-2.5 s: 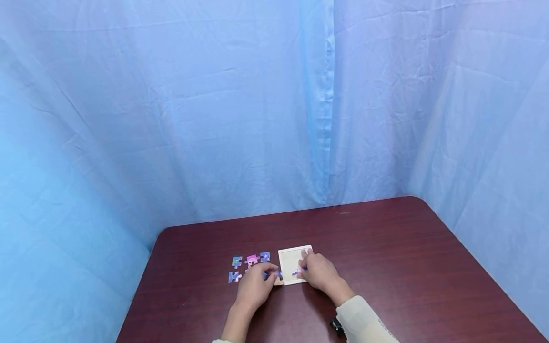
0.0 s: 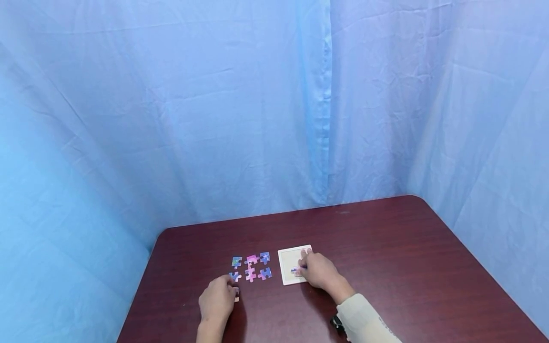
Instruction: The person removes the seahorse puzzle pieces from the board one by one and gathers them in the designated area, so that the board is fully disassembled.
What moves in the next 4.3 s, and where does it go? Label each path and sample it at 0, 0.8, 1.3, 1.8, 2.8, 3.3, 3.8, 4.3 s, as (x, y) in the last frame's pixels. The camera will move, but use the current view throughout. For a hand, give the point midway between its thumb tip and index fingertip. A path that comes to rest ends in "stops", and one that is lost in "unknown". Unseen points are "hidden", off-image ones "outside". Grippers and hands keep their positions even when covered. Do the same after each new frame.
pink edge puzzle piece: (297, 272) (297, 272) (297, 272) (299, 273) (293, 275) (283, 284) (270, 286) (261, 290)
left hand: (240, 284) (286, 280) (298, 271) (300, 271) (293, 270) (285, 277) (272, 280) (262, 285)

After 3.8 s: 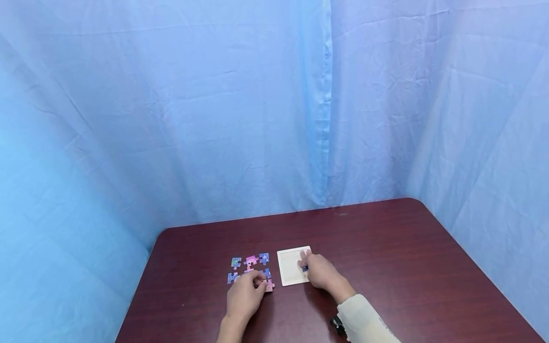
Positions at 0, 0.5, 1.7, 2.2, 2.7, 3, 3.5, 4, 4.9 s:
pink edge puzzle piece: (269, 286) (260, 291) (256, 296) stops
left hand: (271, 281) (262, 285) (257, 289) (290, 287) (306, 274) (311, 272) (312, 275) (311, 271) (307, 268)

